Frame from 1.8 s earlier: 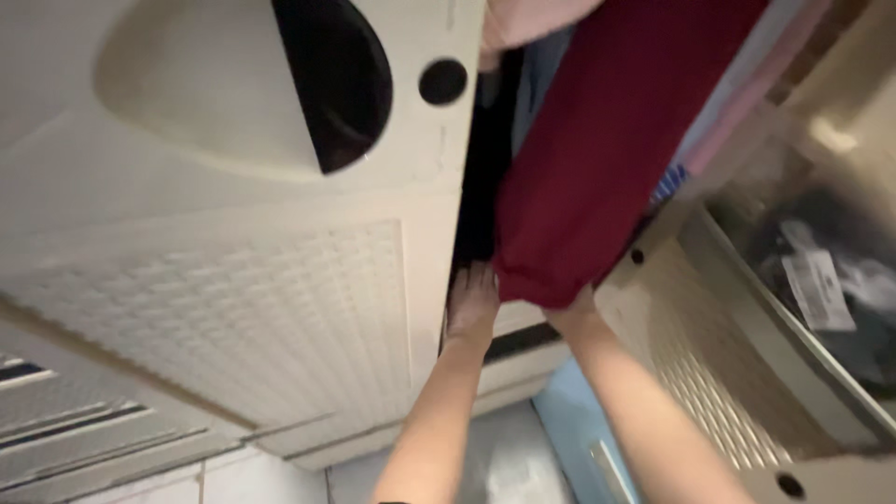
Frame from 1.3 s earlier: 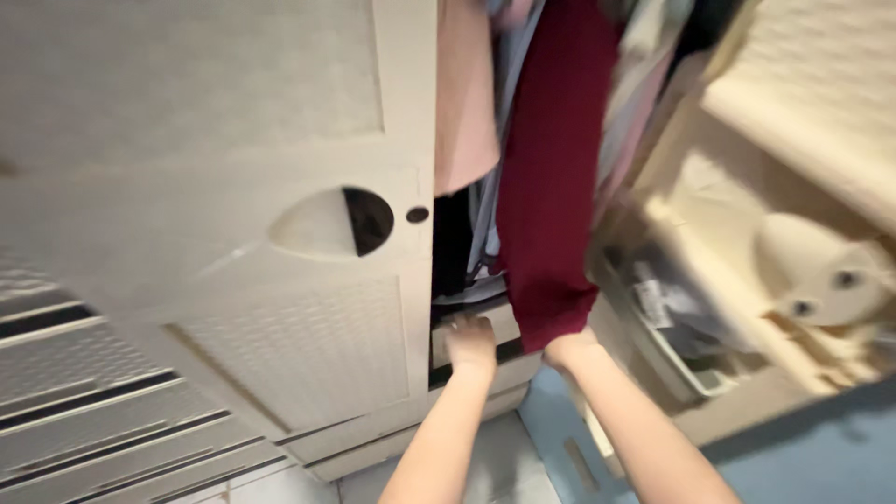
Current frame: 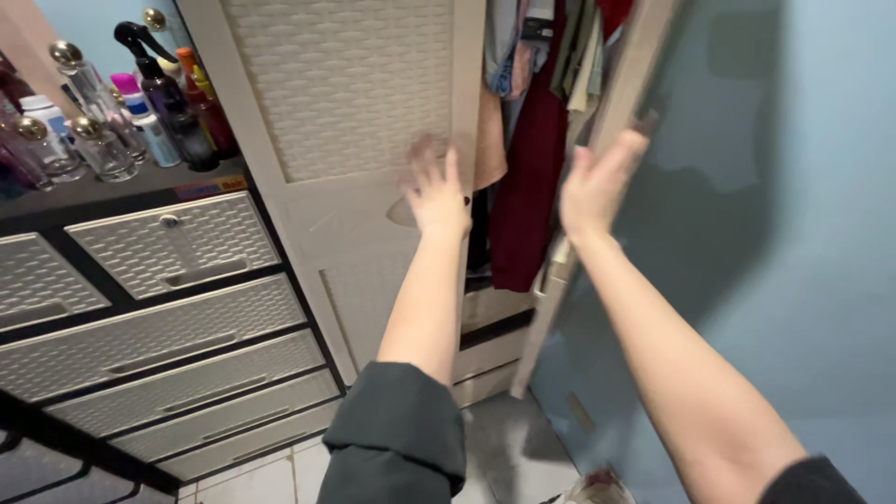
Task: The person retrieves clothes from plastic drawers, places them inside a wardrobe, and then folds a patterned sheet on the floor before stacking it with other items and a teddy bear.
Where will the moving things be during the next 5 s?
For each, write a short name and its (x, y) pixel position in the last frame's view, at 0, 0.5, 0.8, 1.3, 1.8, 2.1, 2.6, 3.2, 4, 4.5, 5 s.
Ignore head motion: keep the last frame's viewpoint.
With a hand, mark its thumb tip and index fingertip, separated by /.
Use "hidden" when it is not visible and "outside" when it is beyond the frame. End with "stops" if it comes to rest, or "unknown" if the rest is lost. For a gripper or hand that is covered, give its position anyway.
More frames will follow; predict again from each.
cream wardrobe door with silver lock: (588, 189) (555, 163) (553, 170) (552, 168) (561, 173) (542, 159) (541, 172) (538, 168) (538, 188) stops
cream wardrobe door with black hole: (375, 217) (385, 213) (385, 224) (386, 217) (388, 214) (383, 212) (379, 225) (383, 216) (402, 202) stops
left hand: (461, 208)/(446, 147) (486, 189)/(481, 93) (490, 199)/(475, 108) (473, 205)/(424, 194) (485, 225)/(435, 211) (473, 227)/(432, 229) (435, 215)/(427, 219) (461, 230)/(426, 213) (345, 334)/(347, 273) (252, 481)/(272, 429) outside
right hand: (584, 147)/(633, 125) (486, 91)/(537, 36) (469, 104)/(528, 48) (495, 117)/(534, 63) (492, 248)/(528, 205) (502, 246)/(523, 195) (487, 264)/(505, 209) (481, 264)/(510, 208) (357, 340)/(370, 277) (266, 476)/(277, 464) outside

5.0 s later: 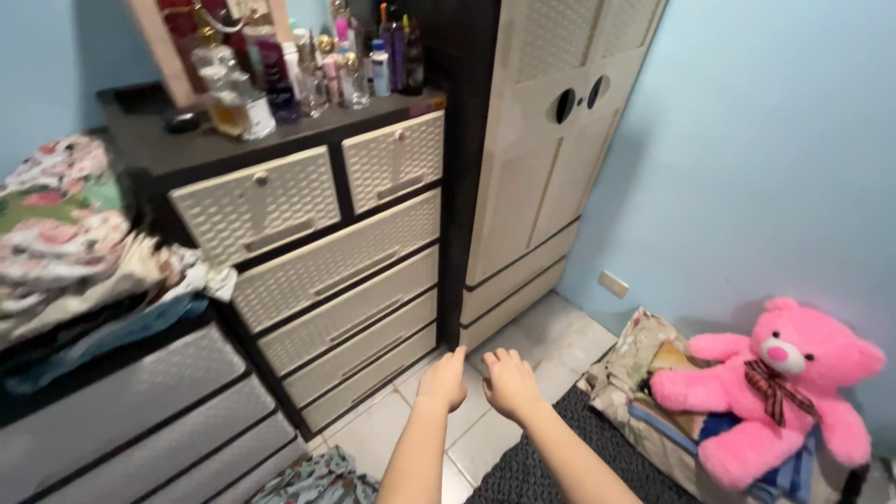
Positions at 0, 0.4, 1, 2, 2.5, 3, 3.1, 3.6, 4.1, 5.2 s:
stack of dark folded clothes: hidden hidden outside outside outside outside outside outside outside (374, 219)
left hand: (456, 379)/(462, 351) (420, 487)/(428, 445) outside outside outside outside outside outside/(312, 466) (365, 422)/(380, 417) (375, 216)/(380, 211)
right hand: (487, 383)/(486, 364) (443, 482)/(447, 451) outside outside outside outside outside outside/(354, 502) (385, 459)/(395, 405) (422, 198)/(406, 207)

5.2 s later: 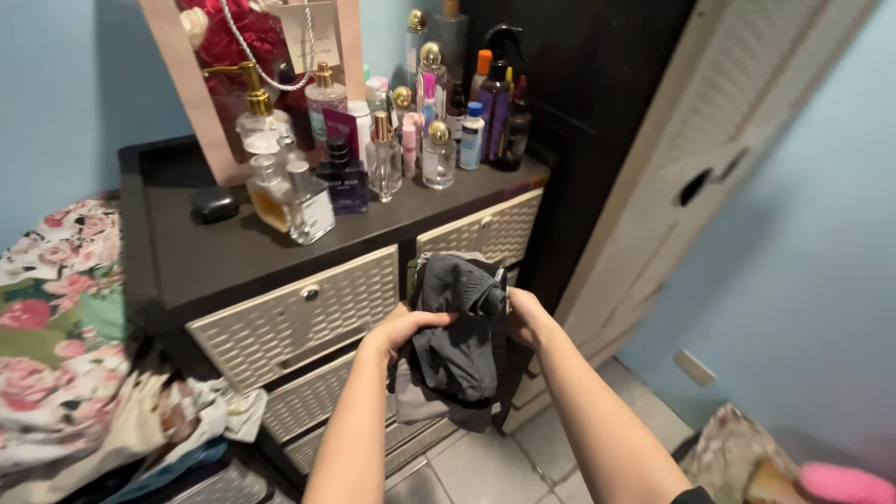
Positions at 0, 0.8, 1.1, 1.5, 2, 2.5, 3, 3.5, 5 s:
stack of dark folded clothes: (455, 336) (464, 347) (457, 347) (453, 332) (459, 335) (501, 297) (494, 334) (484, 338) (456, 338)
small cream woven-pattern drawer: (483, 234) (505, 246) (513, 248) (504, 240) (494, 239) (503, 233) (513, 244) (496, 244) (472, 234)
left hand: (450, 320)/(452, 305) (451, 332)/(457, 304) (451, 330)/(455, 310) (448, 327)/(454, 306) (458, 324)/(454, 301) (490, 292)/(491, 268) (480, 323)/(477, 301) (465, 341)/(469, 321) (447, 317)/(451, 289)
right hand: (500, 285)/(478, 292) (459, 300)/(453, 279) (473, 290)/(463, 270) (479, 275)/(467, 277) (484, 274)/(478, 278) (560, 224)/(570, 228) (472, 240)/(493, 230) (483, 224)/(504, 217) (493, 263)/(487, 262)

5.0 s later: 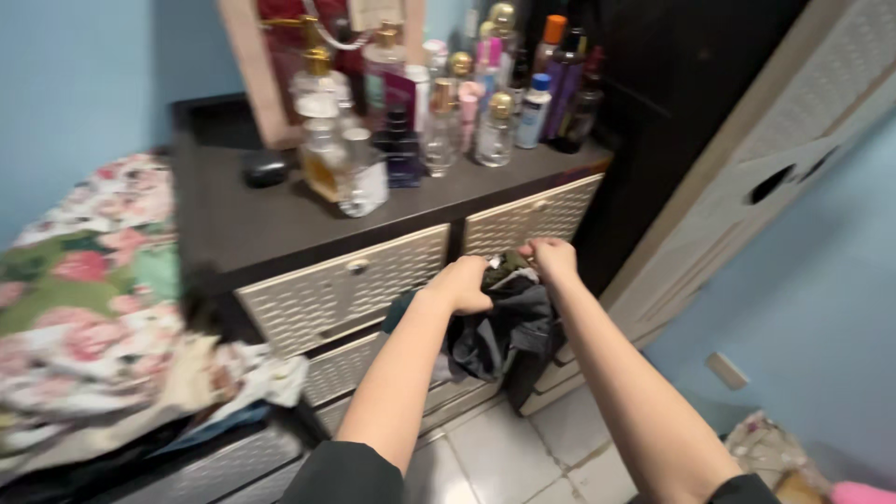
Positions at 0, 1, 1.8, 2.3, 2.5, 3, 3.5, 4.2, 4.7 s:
stack of dark folded clothes: (493, 319) (399, 392) (370, 247) (404, 282) (407, 291) (380, 298) (386, 300) (390, 311) (425, 343)
small cream woven-pattern drawer: (347, 287) (245, 341) (88, 475) (88, 475) (88, 475) (88, 475) (359, 397) (252, 457) (252, 457)
left hand: (488, 298)/(493, 269) (382, 371)/(397, 327) (374, 190)/(392, 205) (415, 229)/(426, 205) (427, 240)/(440, 222) (368, 278)/(392, 243) (387, 280)/(421, 208) (405, 313)/(421, 267) (402, 313)/(435, 286)
right hand: (537, 243)/(530, 241) (402, 355)/(393, 324) (511, 171)/(467, 194) (473, 250)/(465, 246) (458, 221)/(461, 212) (436, 253)/(455, 245) (449, 359)/(448, 355) (487, 363)/(488, 371) (463, 312)/(470, 290)

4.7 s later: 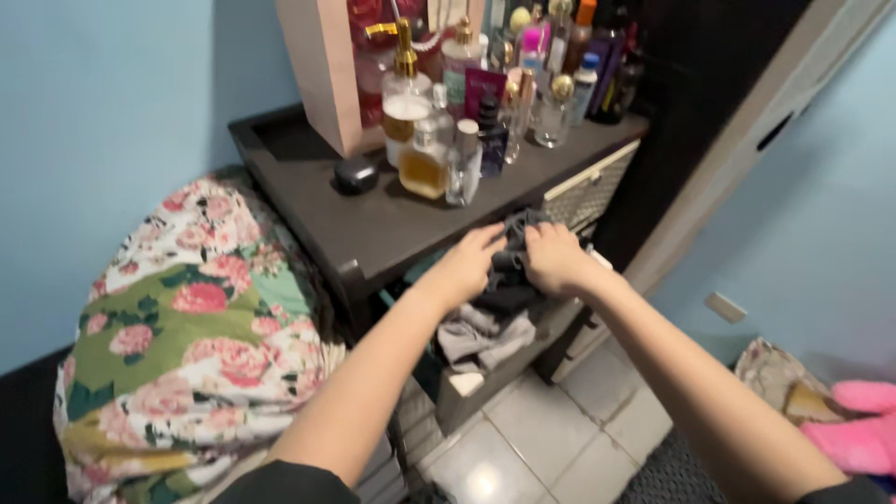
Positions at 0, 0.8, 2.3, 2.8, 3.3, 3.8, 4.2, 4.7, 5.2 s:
stack of dark folded clothes: (501, 287) (495, 257) (487, 239) (483, 238) (484, 227) (482, 207) (486, 209) (492, 212) hidden
small cream woven-pattern drawer: (518, 350) (518, 350) (503, 298) (493, 287) (486, 287) (475, 286) (475, 285) (466, 279) (467, 263)
left hand: (479, 262)/(508, 232) (509, 290)/(505, 218) (480, 269)/(494, 227) (455, 267)/(482, 234) (501, 302)/(500, 213) (475, 284)/(505, 208) (460, 304)/(495, 211) (465, 294)/(490, 211) (447, 270)/(462, 201)
right hand: (531, 253)/(530, 235) (519, 241)/(519, 214) (505, 211)/(511, 208) (505, 219)/(507, 215) (509, 234)/(500, 212) (492, 223)/(494, 215) (495, 236)/(507, 232) (506, 223)/(535, 192) (499, 215)/(533, 196)

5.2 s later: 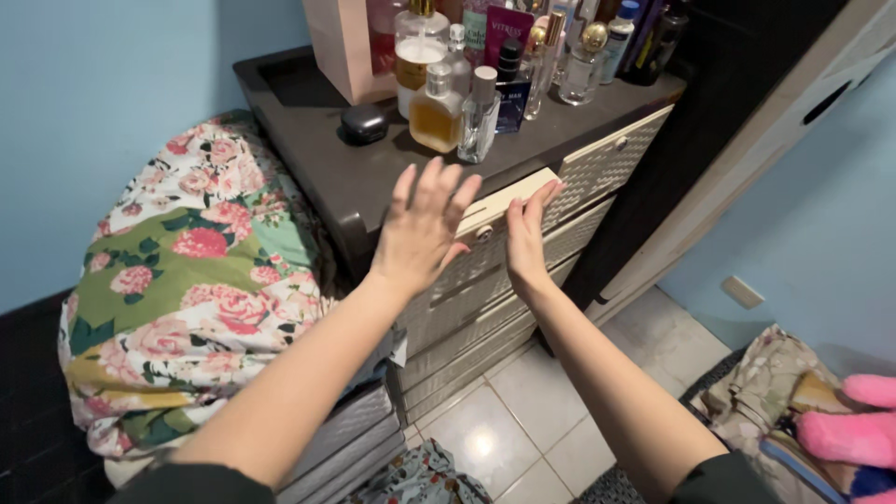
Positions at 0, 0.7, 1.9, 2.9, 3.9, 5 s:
small cream woven-pattern drawer: (483, 245) (491, 221) stops
light blue sports-print sheet: (427, 476) (427, 476) (427, 476) outside outside outside
left hand: (461, 252)/(483, 180) (442, 205)/(472, 154) outside/(482, 463) outside/(383, 495) outside outside
right hand: (518, 198)/(555, 180) (499, 219)/(539, 180) outside/(530, 498) outside outside outside

